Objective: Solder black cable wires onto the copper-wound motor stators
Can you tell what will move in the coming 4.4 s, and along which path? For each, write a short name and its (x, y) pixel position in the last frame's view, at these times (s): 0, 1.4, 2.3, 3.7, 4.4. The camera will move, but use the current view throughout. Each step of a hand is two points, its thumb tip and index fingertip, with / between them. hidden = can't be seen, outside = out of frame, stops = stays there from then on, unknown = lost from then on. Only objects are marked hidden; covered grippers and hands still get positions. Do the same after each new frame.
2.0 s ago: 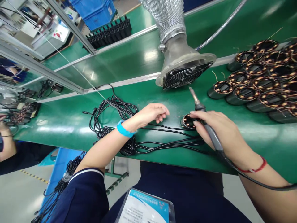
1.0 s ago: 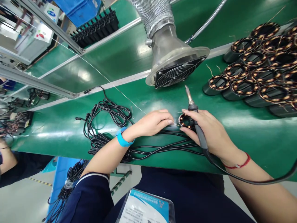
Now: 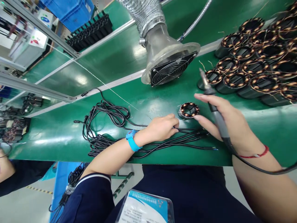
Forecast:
soldering iron: (216, 113) (202, 122) (206, 119) (220, 126) (200, 115)
left hand: (176, 129)/(176, 127) (182, 120)/(175, 106) (179, 114)/(173, 117) (174, 107)/(171, 110) (175, 106)/(172, 110)
right hand: (195, 115)/(196, 96) (181, 120)/(179, 103) (185, 115)/(195, 95) (207, 126)/(207, 116) (184, 113)/(185, 94)

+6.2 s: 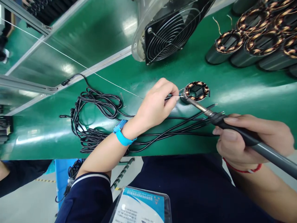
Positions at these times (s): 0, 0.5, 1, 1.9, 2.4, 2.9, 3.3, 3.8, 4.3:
soldering iron: hidden hidden (242, 126) (209, 107) (214, 107) (218, 105) (210, 109) (248, 117) (254, 145)
left hand: (174, 96)/(174, 100) (175, 95)/(176, 100) (176, 94)/(177, 100) (183, 97)/(177, 100) (187, 97)/(184, 99) (183, 98)/(185, 100) (173, 98)/(177, 103) (177, 100)/(180, 102) (179, 98)/(180, 102)

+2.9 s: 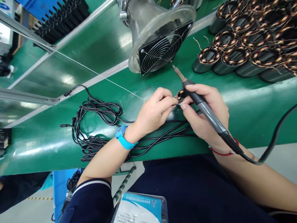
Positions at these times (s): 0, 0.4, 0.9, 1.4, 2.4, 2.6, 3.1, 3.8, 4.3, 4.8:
soldering iron: (204, 108) (198, 112) (227, 117) (237, 141) (242, 135) (239, 137) (241, 128) (207, 101) (195, 103) (196, 106)
copper-wound motor stator: (183, 98) (181, 99) (186, 98) (186, 98) (186, 98) (186, 98) (186, 98) (186, 98) (182, 100) (183, 106)
black cable: (102, 112) (103, 112) (106, 111) (109, 112) (107, 112) (107, 113) (108, 112) (106, 112) stops
left hand: (175, 104)/(177, 105) (167, 104)/(171, 108) (171, 105)/(173, 107) (172, 103)/(173, 107) (172, 103)/(173, 107) (172, 103)/(173, 107) (173, 102)/(173, 106) (171, 104)/(174, 106) (173, 105)/(169, 106) (170, 104)/(167, 106)
right hand: (182, 104)/(185, 86) (181, 109)/(178, 93) (201, 113)/(213, 94) (209, 131)/(206, 127) (213, 130)/(212, 120) (211, 131)/(214, 125) (205, 123)/(212, 110) (186, 105)/(186, 84) (180, 107)/(177, 87) (178, 111)/(176, 92)

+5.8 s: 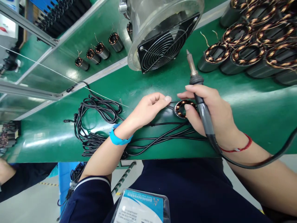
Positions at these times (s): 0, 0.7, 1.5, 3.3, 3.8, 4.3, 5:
soldering iron: (202, 107) (198, 111) (209, 118) hidden hidden (207, 89) (187, 112)
copper-wound motor stator: (184, 110) (185, 108) (129, 84) stops
copper-wound motor stator: (213, 58) (213, 58) (213, 58) (213, 58) (204, 69) (196, 79) (176, 111)
black cable: (103, 108) (102, 110) (94, 112) stops
left hand: (172, 99)/(168, 107) (176, 108)/(174, 114) (106, 73)/(112, 72) (118, 88)/(122, 96) (168, 125)/(159, 137) (159, 102)/(163, 110) (162, 106)/(161, 111)
right hand: (186, 105)/(180, 87) (181, 106)/(177, 94) (186, 106)/(183, 87) unknown

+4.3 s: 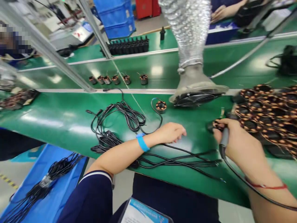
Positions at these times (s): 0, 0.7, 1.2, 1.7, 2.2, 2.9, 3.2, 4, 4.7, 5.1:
soldering iron: (225, 136) (208, 147) (206, 147) (215, 144) (211, 148) (219, 145) (238, 147) (263, 164) (234, 155) (235, 155)
copper-wound motor stator: (215, 126) (196, 143) (192, 143) (200, 139) (199, 142) (206, 137) stops
black cable: (179, 149) (179, 149) (179, 149) (179, 149) (179, 149) (179, 149) (199, 149) (232, 149) (215, 154) (222, 157)
left hand: (183, 131)/(185, 138) (187, 134)/(185, 138) (189, 133)/(183, 137) (187, 146)/(186, 148) (197, 140)/(192, 146) (196, 140)/(190, 139) (187, 149)/(185, 149) (212, 153)/(192, 147) (212, 151)/(189, 165) (219, 157)/(201, 166)
right hand: (213, 129)/(217, 125) (192, 146)/(197, 135) (189, 147)/(192, 133) (196, 143)/(204, 130) (193, 145)/(196, 133) (204, 144)/(208, 127) (218, 141)/(228, 129) (226, 149)/(239, 137) (205, 150)/(212, 134) (208, 149)/(211, 137)

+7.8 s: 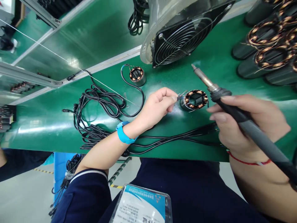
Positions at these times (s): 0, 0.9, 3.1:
soldering iron: (241, 118) (216, 108) hidden
left hand: (176, 98)/(174, 100) (173, 107)/(172, 100) (170, 106)/(172, 108)
right hand: (208, 114)/(223, 96) (183, 102)/(187, 81) unknown

